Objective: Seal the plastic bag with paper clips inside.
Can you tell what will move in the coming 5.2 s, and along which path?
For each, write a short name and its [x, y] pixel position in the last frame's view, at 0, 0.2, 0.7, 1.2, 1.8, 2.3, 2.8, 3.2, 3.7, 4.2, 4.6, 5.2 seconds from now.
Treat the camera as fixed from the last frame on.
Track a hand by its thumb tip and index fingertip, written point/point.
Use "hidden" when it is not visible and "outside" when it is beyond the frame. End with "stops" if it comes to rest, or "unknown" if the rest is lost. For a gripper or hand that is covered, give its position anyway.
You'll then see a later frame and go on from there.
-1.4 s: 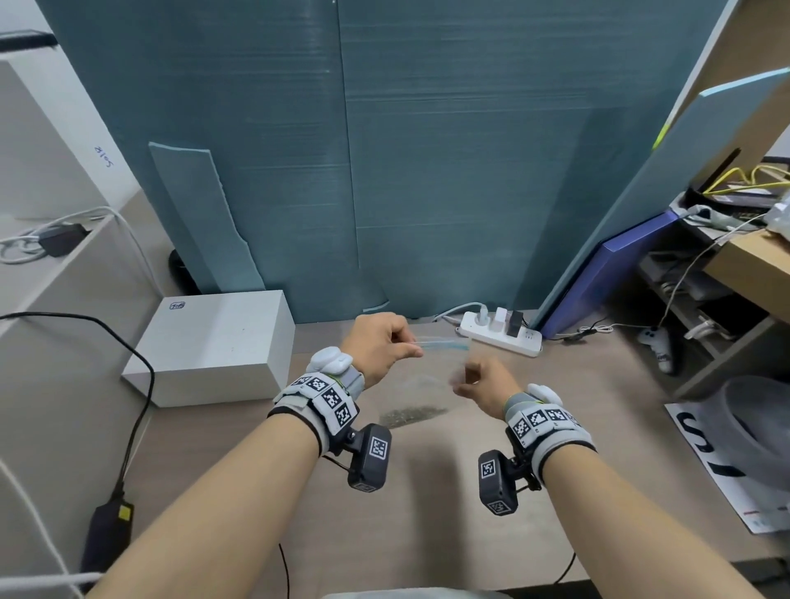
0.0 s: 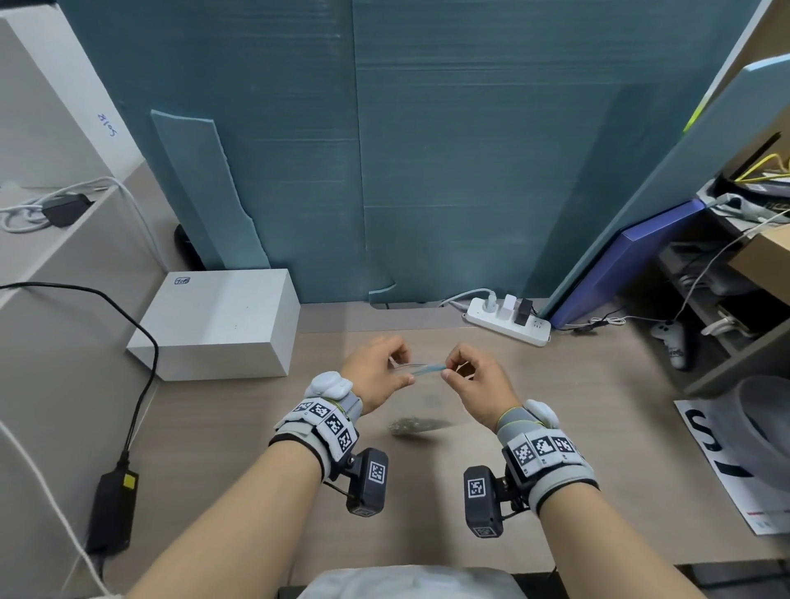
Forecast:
clear zip bag with paper clips: [422, 400] [428, 404] [441, 406] [446, 411] [448, 415] [444, 414] [439, 412] [433, 412] [426, 410] [420, 413] [419, 413] [433, 396]
left hand: [414, 378]/[405, 363] [433, 385]/[427, 357] [449, 375]/[442, 374] [452, 383]/[443, 382] [448, 384]/[442, 384] [444, 382]/[439, 382] [433, 380]/[430, 383] [429, 380]/[426, 382] [419, 379]/[413, 381] [413, 380]/[408, 382] [404, 379]/[404, 386] [393, 360]/[392, 367]
right hand: [445, 373]/[451, 375] [449, 377]/[456, 377] [454, 380]/[460, 380] [455, 388]/[458, 387] [453, 388]/[455, 388] [445, 389]/[452, 388] [447, 385]/[451, 386] [436, 385]/[439, 387] [433, 381]/[434, 384] [417, 382]/[420, 384] [413, 384]/[414, 386] [449, 358]/[453, 356]

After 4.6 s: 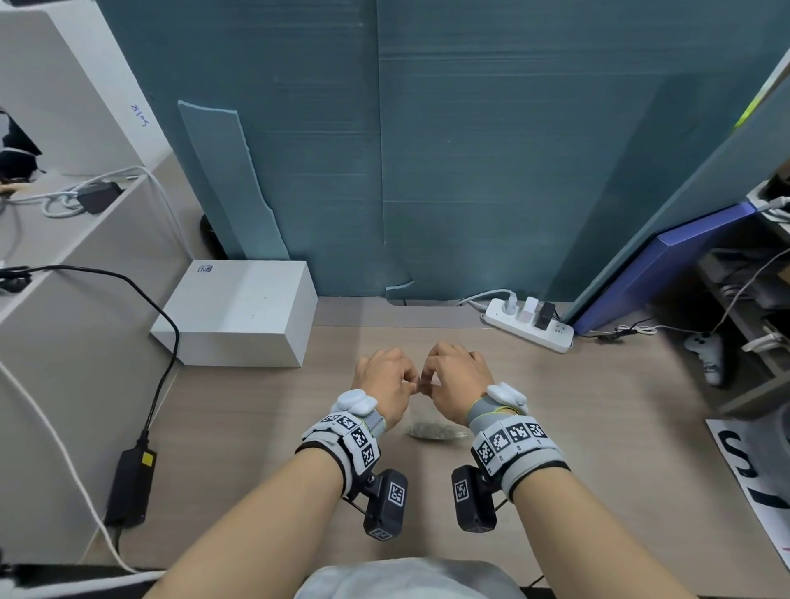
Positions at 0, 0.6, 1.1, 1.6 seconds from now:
clear zip bag with paper clips: [427, 415] [443, 398] [447, 380] [441, 367]
left hand: [413, 379]/[413, 387] [404, 359]/[403, 365] [410, 389]/[394, 372] [409, 386]/[408, 387]
right hand: [422, 384]/[423, 387] [462, 360]/[467, 358] [476, 373]/[488, 368] [478, 404]/[483, 395]

